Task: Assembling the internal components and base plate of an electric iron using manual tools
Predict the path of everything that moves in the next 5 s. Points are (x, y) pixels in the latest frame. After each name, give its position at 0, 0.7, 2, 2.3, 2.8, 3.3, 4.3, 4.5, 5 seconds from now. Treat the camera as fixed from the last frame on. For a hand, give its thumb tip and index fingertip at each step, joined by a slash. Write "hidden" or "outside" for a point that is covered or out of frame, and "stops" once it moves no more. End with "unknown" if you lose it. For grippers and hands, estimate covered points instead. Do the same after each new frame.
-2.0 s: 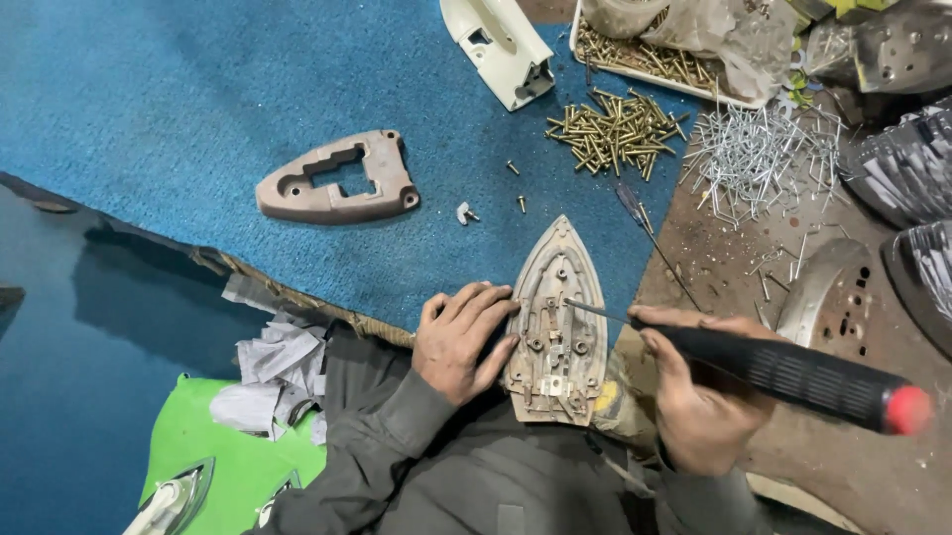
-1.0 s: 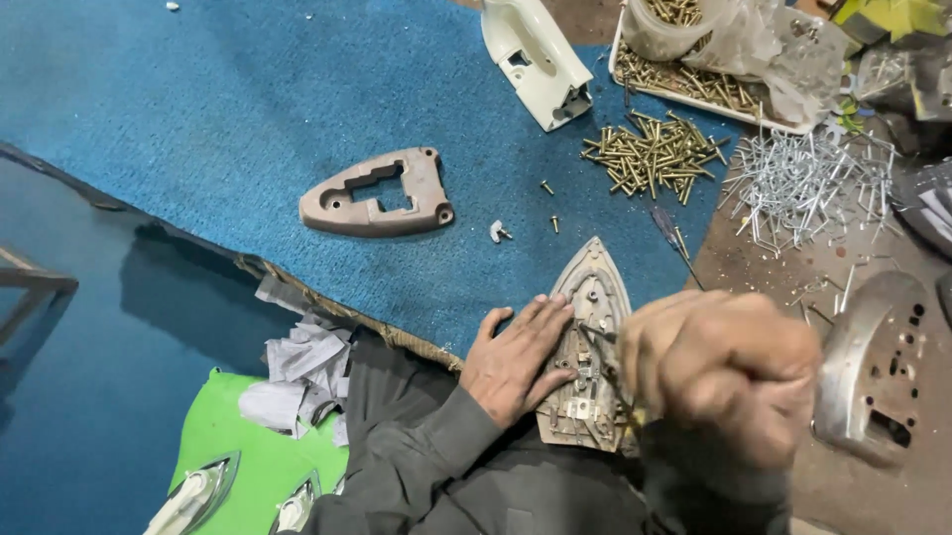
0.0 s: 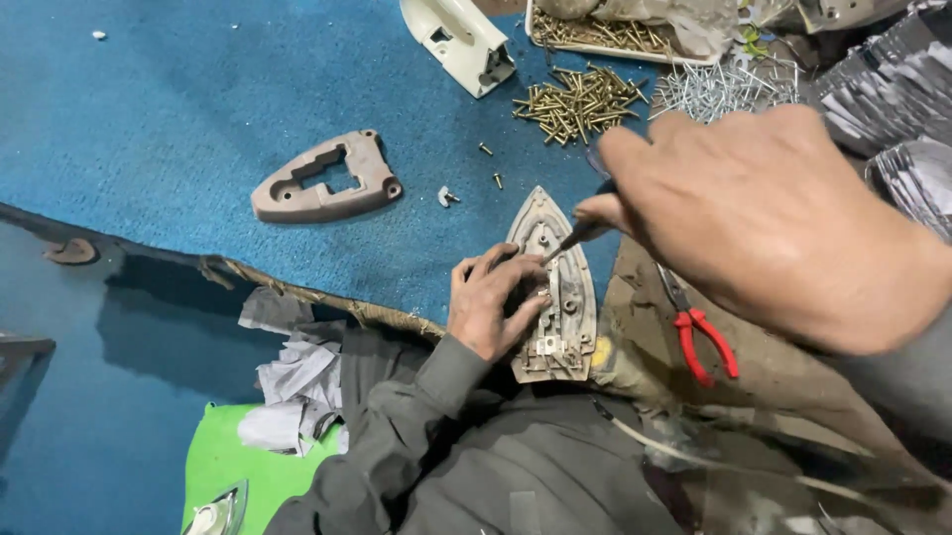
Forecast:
black screwdriver with red cap: (598, 217) (578, 221) (762, 219) (771, 279) (765, 321) (766, 342) (629, 314) (678, 295) (685, 345)
metal iron soleplate: (553, 290) (555, 292) (550, 293) (550, 293) (550, 293) (561, 253) (560, 248) (561, 253) (562, 260)
left hand: (548, 302)/(541, 286) (547, 301)/(540, 292) (460, 213)/(471, 222) (453, 195)/(467, 202) (531, 333)/(513, 268) (580, 337)/(566, 303) (576, 330)/(556, 311) (573, 335)/(555, 315) (620, 356)/(630, 314)
right hand: (584, 237)/(630, 187) (635, 215)/(598, 227) (725, 215)/(783, 205) (748, 271)/(791, 263) (707, 308)/(783, 297) (706, 332)/(776, 317) (809, 349)/(741, 381) (767, 292)/(732, 324) (726, 400)/(648, 336)

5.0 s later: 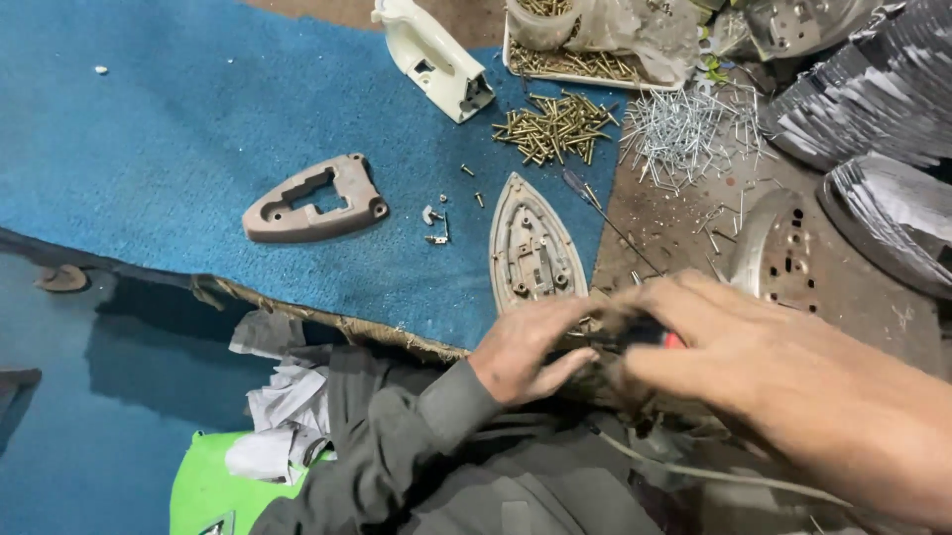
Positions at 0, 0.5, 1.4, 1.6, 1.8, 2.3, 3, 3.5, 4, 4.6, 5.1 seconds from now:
black screwdriver with red cap: (643, 334) (644, 330) (658, 340) (659, 351) (755, 357) (712, 313) (558, 271) (557, 274) (569, 286) (582, 299) (600, 295)
left hand: (591, 353)/(599, 312) (593, 339)/(595, 326) (578, 333)/(578, 328) (584, 342)/(580, 329) (582, 343)/(591, 333) (498, 218)/(493, 190) (522, 295)/(527, 278) (522, 293)/(529, 277) (523, 297)/(523, 264) (583, 316)/(582, 303) (589, 320)/(576, 308)
right hand: (683, 384)/(609, 326) (619, 359)/(658, 269) (600, 349)/(601, 330) (594, 350)/(609, 331) (693, 360)/(669, 342) (639, 316)/(666, 300) (603, 328)/(620, 298) (617, 300)/(649, 318) (594, 277)/(634, 282) (669, 305)/(622, 314) (605, 325)/(643, 263)

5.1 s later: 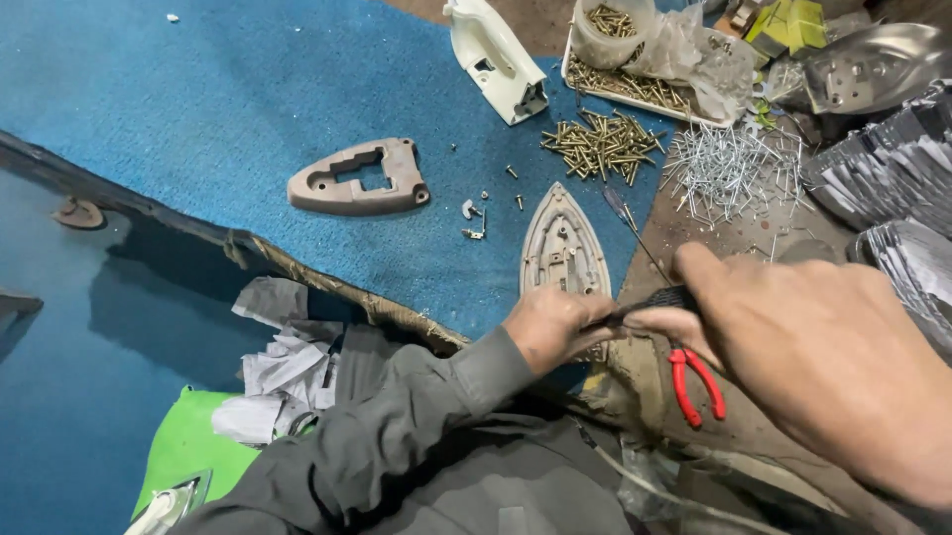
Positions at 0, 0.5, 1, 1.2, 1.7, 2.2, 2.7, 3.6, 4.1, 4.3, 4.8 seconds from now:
black screwdriver with red cap: (647, 308) (664, 297) (644, 320) (652, 313) (719, 333) (702, 330) (658, 340) (781, 327) (740, 341) (791, 332) (724, 354)
thermostat strip with white ceramic block: (573, 282) (573, 282) (573, 282) (573, 282) (573, 282) (573, 282) (572, 304) (567, 307) (565, 267) (520, 229) (507, 207)
left hand: (617, 333)/(605, 320) (614, 333)/(597, 292) (557, 322)/(553, 310) (560, 320)/(557, 312) (567, 319)/(560, 317) (563, 308)/(552, 284) (568, 293)/(565, 297) (578, 299)/(564, 285) (549, 245)/(547, 251) (504, 224)/(500, 218) (497, 236)/(490, 192)
right hand: (648, 337)/(694, 284) (603, 314)/(621, 293) (603, 332)/(609, 311) (605, 341)/(611, 310) (664, 342)/(684, 324) (647, 341)/(669, 322) (602, 336)/(615, 325) (769, 323)/(834, 334) (692, 333)/(731, 333) (746, 330)/(789, 323) (719, 366)/(744, 342)

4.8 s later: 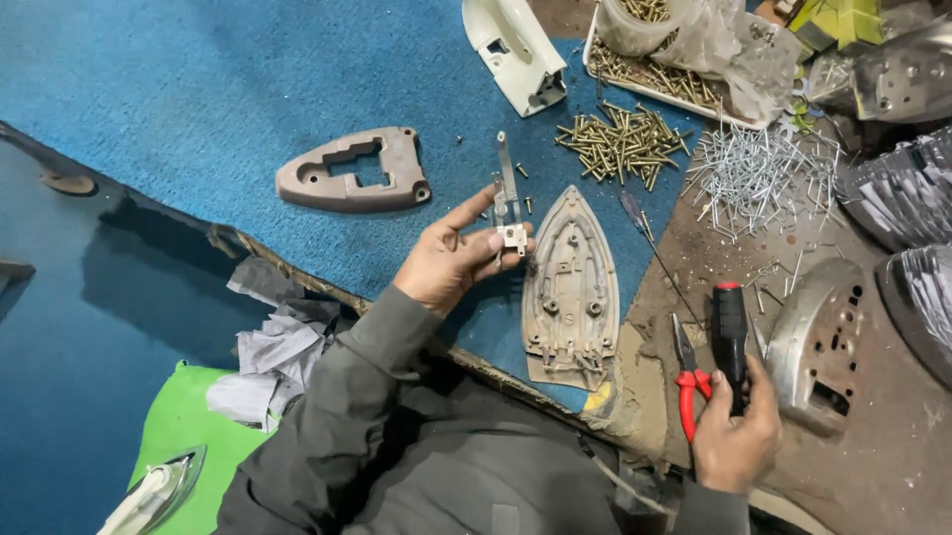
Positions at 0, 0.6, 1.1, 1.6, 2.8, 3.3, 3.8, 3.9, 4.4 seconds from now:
thermostat strip with white ceramic block: (509, 208) (506, 168) (462, 143) stops
long brass screw: hidden hidden hidden hidden hidden (611, 303) (589, 318) (589, 318) (585, 240)
left hand: (497, 239)/(491, 186) (500, 196)/(514, 133) (467, 158)/(453, 119) (552, 393)/(540, 299) (558, 375)/(545, 298) (561, 385)/(545, 303) (561, 386)/(546, 304) (557, 383)/(543, 303) (558, 379)/(546, 299)
right hand: (725, 380)/(754, 357) (724, 377)/(752, 354) (716, 373)/(742, 355) (622, 375)/(637, 350) (641, 174)/(659, 167) (631, 294)/(636, 281) (590, 320)/(596, 322) (599, 322)/(610, 320) (586, 244)/(595, 239)

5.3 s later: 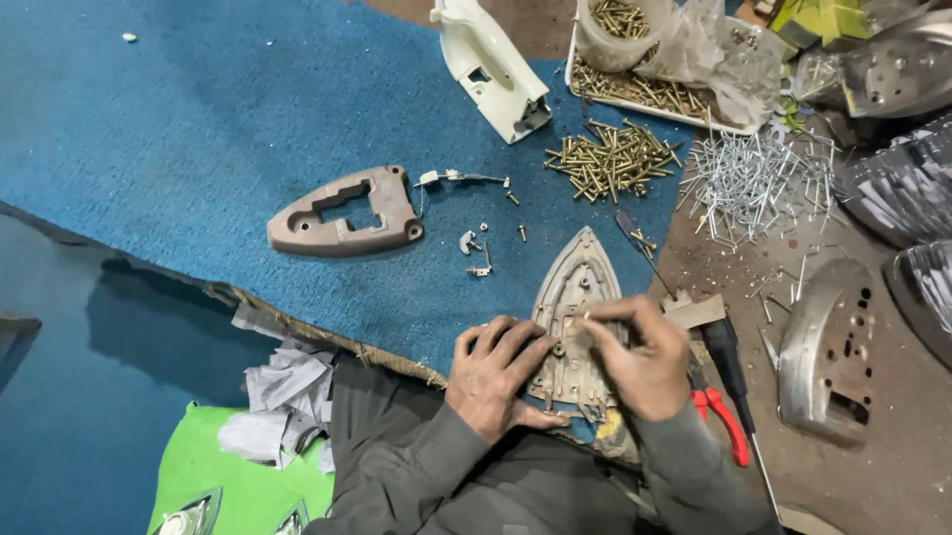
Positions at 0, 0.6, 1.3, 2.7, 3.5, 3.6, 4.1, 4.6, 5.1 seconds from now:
metal iron soleplate: (577, 322) (582, 325) (583, 328) (578, 335) (586, 359) (588, 362) (481, 404) (517, 387) (598, 361)
long brass screw: (580, 318) (560, 352) hidden hidden hidden hidden hidden hidden hidden
left hand: (573, 429)/(556, 343) (571, 430)/(556, 347) (571, 426)/(553, 342) (571, 429)/(586, 374) (594, 469)/(593, 382) (584, 493)/(584, 373) (407, 351)/(503, 325) (448, 334)/(523, 319) (448, 253)/(450, 229)
right hand: (580, 319)/(593, 318) (563, 355)/(566, 361) (588, 429)/(585, 395) (606, 380)/(605, 365) (637, 387)/(617, 369) (618, 397)/(619, 370) (581, 432)/(561, 406) (574, 426)/(561, 397) (657, 409)/(655, 383)

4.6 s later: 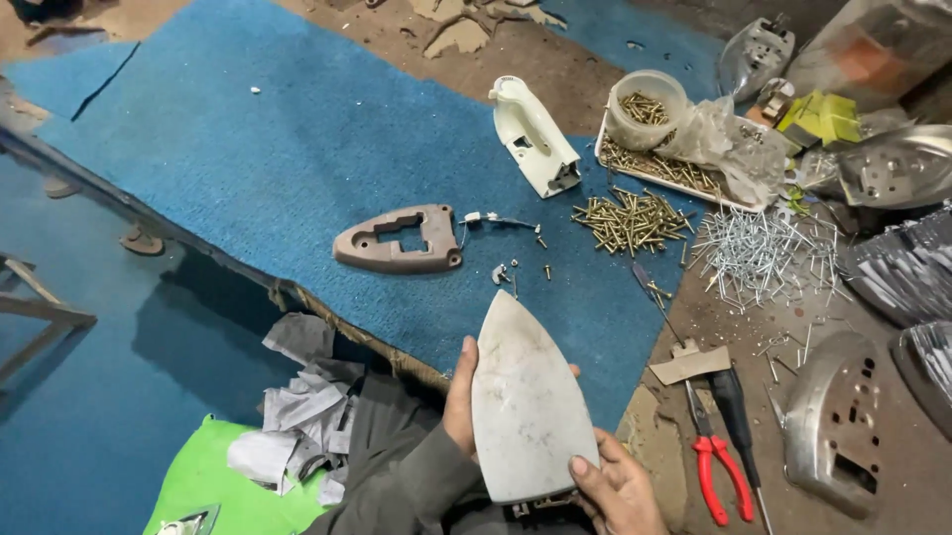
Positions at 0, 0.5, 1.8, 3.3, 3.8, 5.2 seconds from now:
metal iron soleplate: (528, 404) (604, 393) (654, 389) (610, 281) stops
thermostat strip with white ceramic block: (495, 218) (495, 218) (577, 378) (566, 377) (609, 404) (613, 417)
left hand: (473, 346)/(539, 347) (481, 279)/(485, 261) (584, 409)/(583, 358) (575, 402)/(600, 369) (587, 417)/(607, 393) (593, 428)/(612, 394)
right hand: (577, 449)/(567, 425) (656, 444)/(657, 424) (696, 450)/(699, 425) (649, 328)/(657, 305) (642, 405)/(664, 405) (655, 422)/(642, 410)

